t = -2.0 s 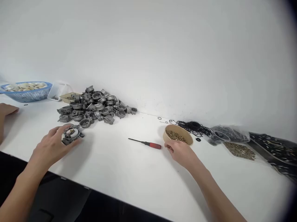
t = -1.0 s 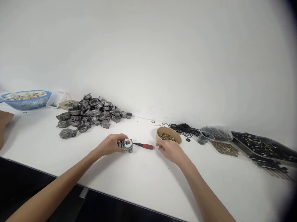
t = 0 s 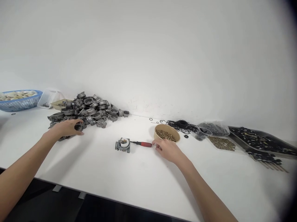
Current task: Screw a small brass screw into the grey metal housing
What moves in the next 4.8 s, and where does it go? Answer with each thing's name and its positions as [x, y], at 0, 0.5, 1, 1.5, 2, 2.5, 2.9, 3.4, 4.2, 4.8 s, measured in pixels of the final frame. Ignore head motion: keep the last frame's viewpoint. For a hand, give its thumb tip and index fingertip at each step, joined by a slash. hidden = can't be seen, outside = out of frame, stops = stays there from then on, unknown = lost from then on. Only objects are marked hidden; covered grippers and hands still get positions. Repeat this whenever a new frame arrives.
grey metal domed cover: [79, 127] [90, 118] [127, 131] [124, 135] [124, 137] [123, 139] stops
left hand: [85, 132]/[82, 121] [98, 125]/[98, 112] [126, 140]/[122, 126] [122, 145]/[121, 130] [121, 147]/[120, 131] [120, 148]/[121, 134] [120, 147]/[125, 132] stops
right hand: [161, 147]/[153, 147] [161, 147]/[152, 144] [161, 147]/[152, 144] [163, 136]/[160, 136] [163, 134]/[160, 137] [162, 134]/[162, 139] [162, 134]/[163, 140] [163, 133]/[163, 140] [164, 133]/[162, 138] [168, 135]/[166, 134]

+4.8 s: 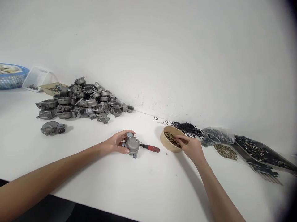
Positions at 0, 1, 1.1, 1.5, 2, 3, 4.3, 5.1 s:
small brass screw: hidden [171, 135] [169, 131] [137, 149] [135, 152] [124, 148] hidden hidden
left hand: [129, 152]/[135, 134] [126, 142]/[134, 129] [124, 136]/[131, 123] [132, 155]/[138, 151] [131, 154]/[136, 154] [122, 147]/[127, 150] [131, 156]/[133, 140] [132, 155]/[133, 140]
right hand: [178, 139]/[174, 137] [171, 133]/[171, 136] [171, 130]/[168, 133] [139, 151]/[135, 150] [137, 155]/[134, 153] [150, 138]/[150, 135] [143, 150]/[138, 151] [138, 149]/[138, 151]

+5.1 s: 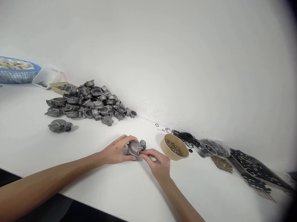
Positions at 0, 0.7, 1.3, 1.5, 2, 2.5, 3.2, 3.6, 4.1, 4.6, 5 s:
red-handled screwdriver: [149, 152] [149, 152] [149, 152] [149, 152] [149, 152] [150, 152] [151, 153] [158, 136] [169, 133] [166, 133] [166, 133]
small brass screw: [140, 154] [144, 196] [145, 183] [146, 175] [146, 157] [143, 158] [143, 157] [143, 156] [143, 155] [148, 151] [148, 151]
left hand: [135, 158]/[137, 144] [135, 159]/[138, 144] [135, 159]/[138, 144] [135, 158]/[138, 144] [134, 160]/[137, 147] [136, 161]/[137, 147] [140, 162]/[140, 146] [140, 162]/[141, 145] [136, 162]/[141, 146] stops
right hand: [142, 153]/[141, 155] [141, 175]/[142, 171] [150, 181]/[149, 188] [151, 173]/[150, 180] [152, 158]/[148, 162] [148, 157]/[144, 161] [152, 154]/[151, 148] [161, 135]/[160, 134] [175, 134]/[169, 125] [170, 134]/[164, 126] [170, 133]/[162, 124]

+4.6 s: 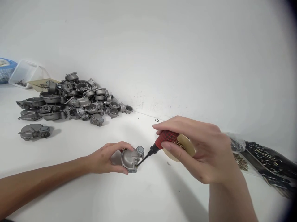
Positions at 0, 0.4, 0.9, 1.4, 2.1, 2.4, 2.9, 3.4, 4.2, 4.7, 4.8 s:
red-handled screwdriver: [158, 145] [158, 144] [148, 151] [145, 151] [144, 152] [144, 151] [144, 150] [145, 151] [146, 149] stops
right hand: [167, 141]/[155, 131] [167, 140]/[154, 127] [151, 153]/[145, 132] [151, 153]/[141, 134] [148, 157]/[143, 136] [150, 154]/[142, 134] [146, 159]/[142, 133] [151, 155]/[141, 135] [152, 151]/[143, 130] [149, 154]/[146, 133] [149, 152]/[145, 132]

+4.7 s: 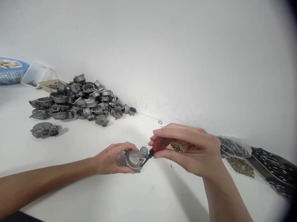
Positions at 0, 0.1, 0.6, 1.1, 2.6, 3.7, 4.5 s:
grey metal housing with white insert: [125, 160] [125, 160] [121, 163] [127, 168] stops
grey metal domed cover: [135, 159] [133, 158] [126, 158] [132, 163] stops
red-handled screwdriver: [154, 149] [154, 149] [153, 149] [147, 151] [138, 155] stops
left hand: [133, 173]/[137, 153] [133, 173]/[135, 152] [129, 179]/[134, 152] [133, 183]/[138, 160] [135, 183]/[140, 153] stops
right hand: [157, 155]/[156, 134] [156, 153]/[155, 134] [155, 155]/[161, 129] [147, 155]/[151, 134] [143, 158]/[137, 136] [141, 160]/[138, 138] [142, 162]/[141, 141]

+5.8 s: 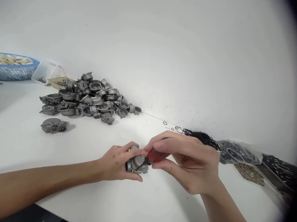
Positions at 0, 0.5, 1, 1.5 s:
grey metal housing with white insert: [133, 166] [133, 164] [137, 167] [140, 165]
grey metal domed cover: [139, 162] [138, 159] [142, 162] [145, 163]
red-handled screwdriver: [151, 158] [177, 140] [164, 154] [157, 162]
left hand: [142, 182]/[145, 153] [138, 173]/[140, 144] [137, 177]/[146, 145] [140, 180]/[147, 155]
right hand: [156, 160]/[153, 148] [180, 142]/[199, 123] [165, 158]/[166, 158] [159, 166]/[159, 152]

